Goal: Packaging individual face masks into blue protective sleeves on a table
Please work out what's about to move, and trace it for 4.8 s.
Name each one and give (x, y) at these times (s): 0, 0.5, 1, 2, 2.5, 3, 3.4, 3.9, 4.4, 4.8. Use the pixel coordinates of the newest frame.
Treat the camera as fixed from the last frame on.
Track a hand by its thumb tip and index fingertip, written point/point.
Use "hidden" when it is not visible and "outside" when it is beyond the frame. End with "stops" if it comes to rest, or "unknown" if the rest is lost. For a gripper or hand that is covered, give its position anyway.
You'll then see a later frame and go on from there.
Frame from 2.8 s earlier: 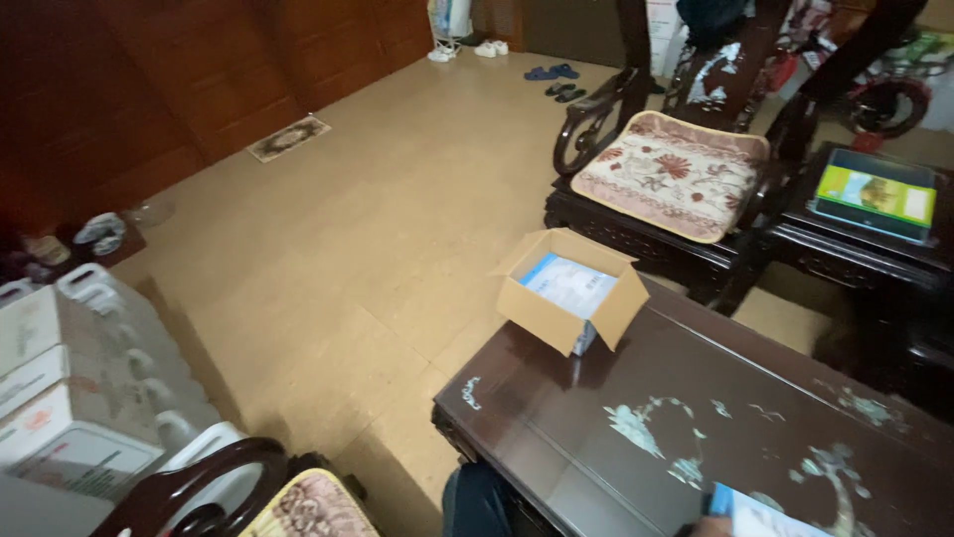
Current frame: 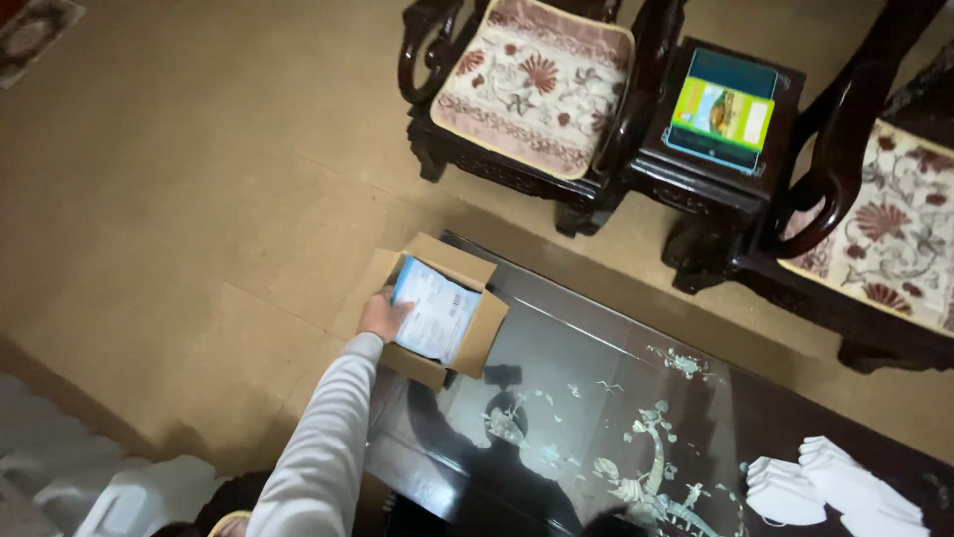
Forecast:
blue and white mask sleeve: (435, 310) (423, 300) (424, 285) stops
stack of white face masks: (784, 492) (784, 492) (784, 492) (744, 499) (633, 524) (477, 411) (464, 422) stops
white face mask: hidden hidden hidden hidden hidden hidden hidden (594, 527) (603, 491) (598, 505)
left hand: (411, 305)/(399, 289) (434, 325)/(434, 292) unknown

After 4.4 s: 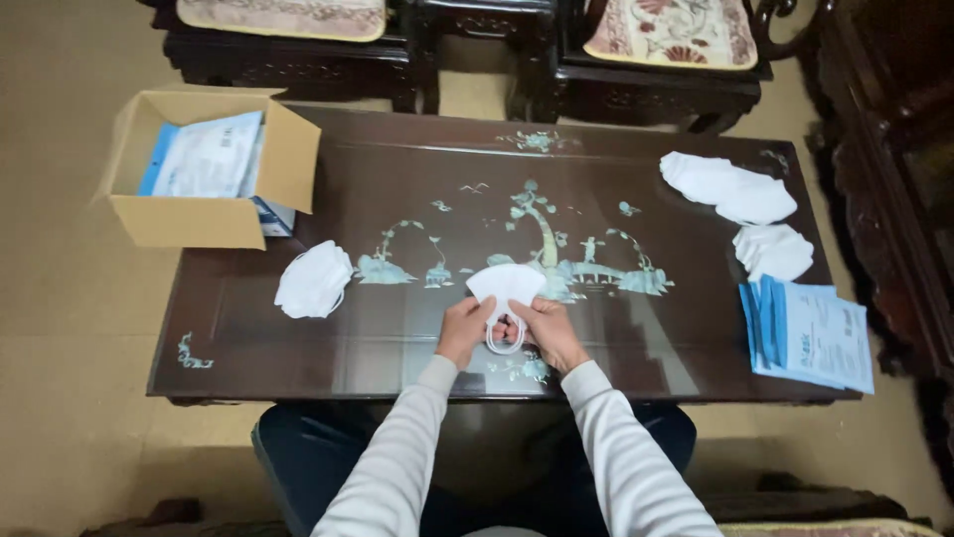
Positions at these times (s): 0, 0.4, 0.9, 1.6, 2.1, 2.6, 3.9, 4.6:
white face mask: (505, 286) (503, 297) (493, 299) (494, 304) (497, 306) (504, 311) (504, 307) hidden
blue and white mask sleeve: (823, 340) (823, 340) (823, 340) (825, 336) (645, 293) (639, 290) (523, 311) (526, 303)
left hand: (495, 299)/(496, 304) (495, 309)/(496, 305) (489, 299)/(478, 299) (489, 302)/(481, 299) (493, 299)/(490, 297) (499, 303)/(497, 299) (518, 306)/(509, 305) (510, 310)/(504, 312)
right hand: (504, 302)/(506, 309) (515, 303)/(511, 306) (523, 302)/(535, 292) (789, 346)/(788, 347) (606, 299)/(618, 292) (603, 303)/(608, 304) (526, 308)/(536, 281) (518, 313)/(526, 284)

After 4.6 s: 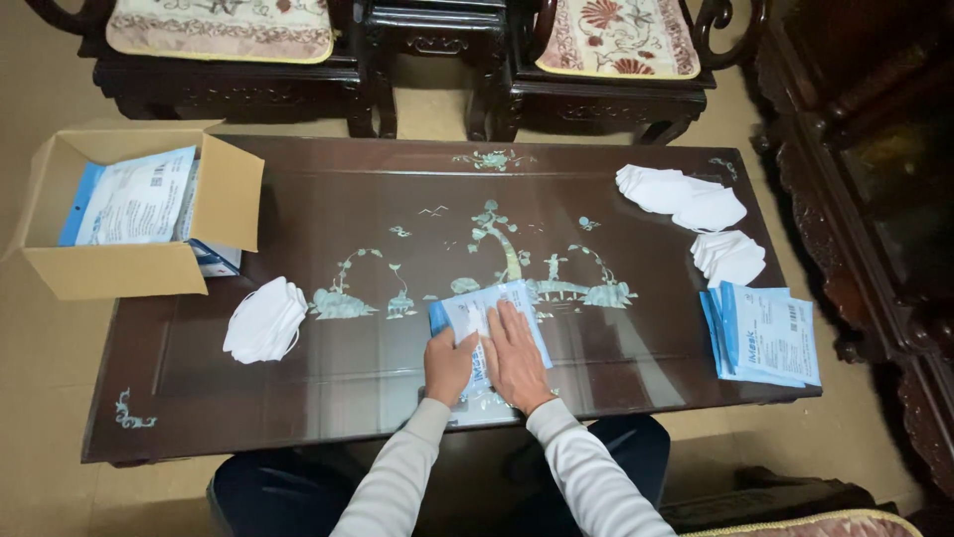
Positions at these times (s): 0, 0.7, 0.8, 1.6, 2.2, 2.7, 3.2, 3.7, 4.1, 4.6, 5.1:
blue and white mask sleeve: (489, 331) (519, 329) (568, 324) (626, 324) (626, 324) (626, 324) (626, 324) (626, 324) (626, 324) (628, 322) (520, 320)
white face mask: hidden hidden hidden hidden (386, 322) (460, 311) (458, 315) (460, 344) (454, 335) (456, 339) (473, 345)
left hand: (475, 338)/(469, 340) (402, 336)/(393, 325) (346, 330)/(329, 313) (247, 336)/(214, 316) (372, 339)/(360, 332) (462, 330)/(455, 329) (457, 333)/(455, 331) (434, 326)/(444, 317) (456, 327)/(449, 325) (454, 331)/(452, 325) (475, 338)/(470, 337)
right hand: (482, 342)/(488, 310) (508, 340)/(510, 315) (556, 328)/(560, 304) (615, 325)/(619, 306) (566, 310)/(569, 296) (470, 327)/(471, 330) (467, 334)/(469, 337) (473, 335)/(475, 322) (544, 315)/(552, 302) (591, 330)/(601, 326) (507, 338)/(511, 333)

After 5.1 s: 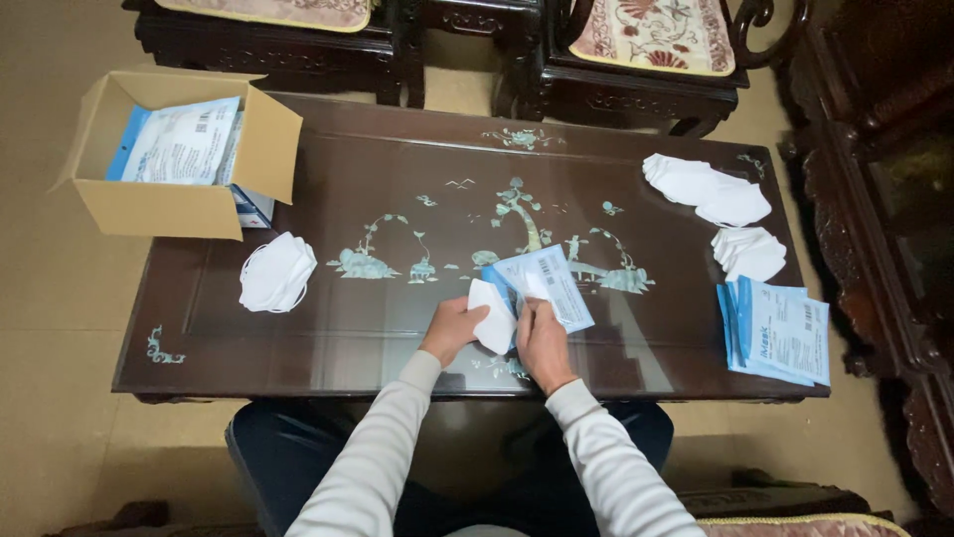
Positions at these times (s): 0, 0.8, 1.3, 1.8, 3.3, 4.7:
blue and white mask sleeve: (540, 292) (514, 299) (515, 294) (518, 298) (642, 293) (642, 293)
white face mask: (490, 315) (493, 295) hidden hidden hidden hidden
left hand: (493, 307)/(488, 307) (513, 295)/(498, 295) (504, 299)/(497, 303) (490, 299)/(478, 306) (279, 288)/(245, 267) (482, 294)/(477, 297)
right hand: (526, 309)/(529, 305) (513, 305)/(523, 275) (509, 306)/(518, 275) (498, 309)/(512, 279) (630, 296)/(640, 286) (493, 293)/(493, 298)

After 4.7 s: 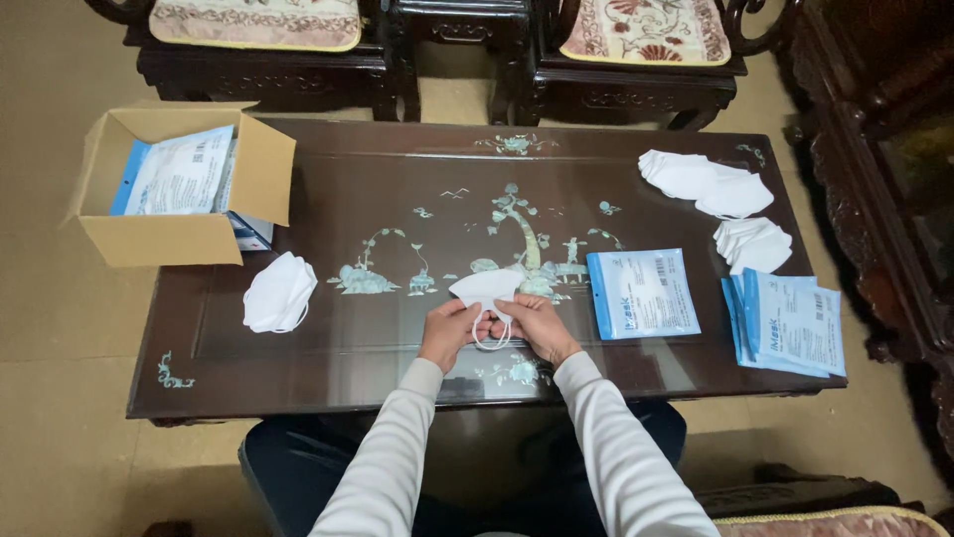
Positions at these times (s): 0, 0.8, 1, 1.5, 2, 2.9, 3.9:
blue and white mask sleeve: (644, 294) (644, 294) (644, 294) (644, 293) (642, 294) (510, 310) (517, 307)
white face mask: (486, 289) (489, 310) (485, 317) (479, 310) (482, 312) (474, 316) hidden
left hand: (481, 304)/(478, 306) (478, 317)/(478, 312) (459, 297)/(473, 293) (486, 297)/(478, 297) (486, 299)/(476, 301) (472, 294)/(469, 302) (500, 307)/(501, 296)
right hand: (492, 302)/(492, 307) (504, 303)/(498, 305) (498, 308)/(500, 298) (600, 286)/(617, 272) (608, 301)/(614, 297) (507, 309)/(518, 294) (517, 311)/(525, 279)

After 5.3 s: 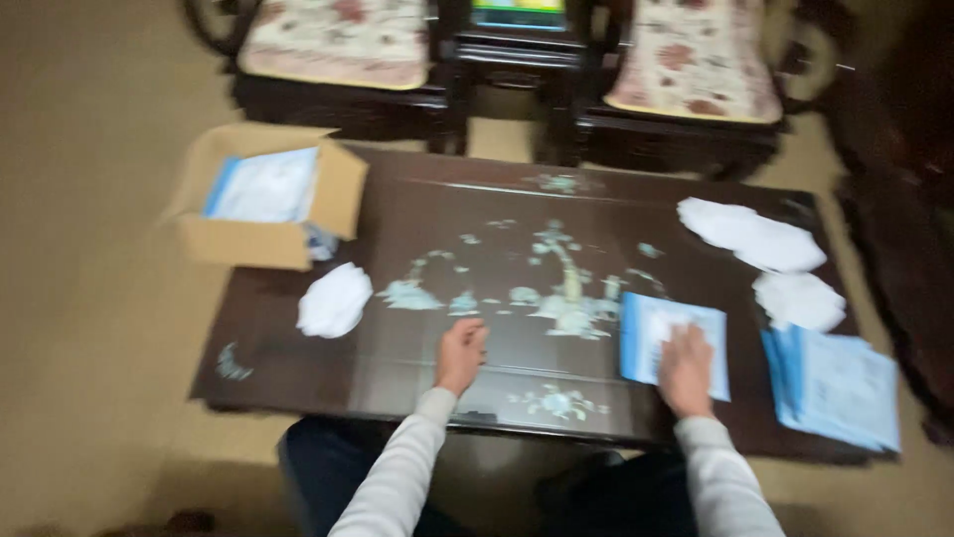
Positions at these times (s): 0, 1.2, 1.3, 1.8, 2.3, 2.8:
white face mask: hidden (433, 304) (481, 326) (448, 289) (549, 327) (517, 316)
white face mask: hidden (380, 306) (430, 312) (473, 324) (451, 312) (395, 310)
left hand: (484, 332)/(481, 323) (414, 319)/(408, 320) (459, 325)/(451, 333) (436, 295)/(439, 291) (509, 345)/(504, 327) (515, 325)/(510, 325)
right hand: (661, 345)/(668, 327) (661, 345)/(677, 327) (656, 345)/(683, 327) (656, 344)/(688, 329) (566, 327)/(562, 328) (531, 317)/(526, 323)

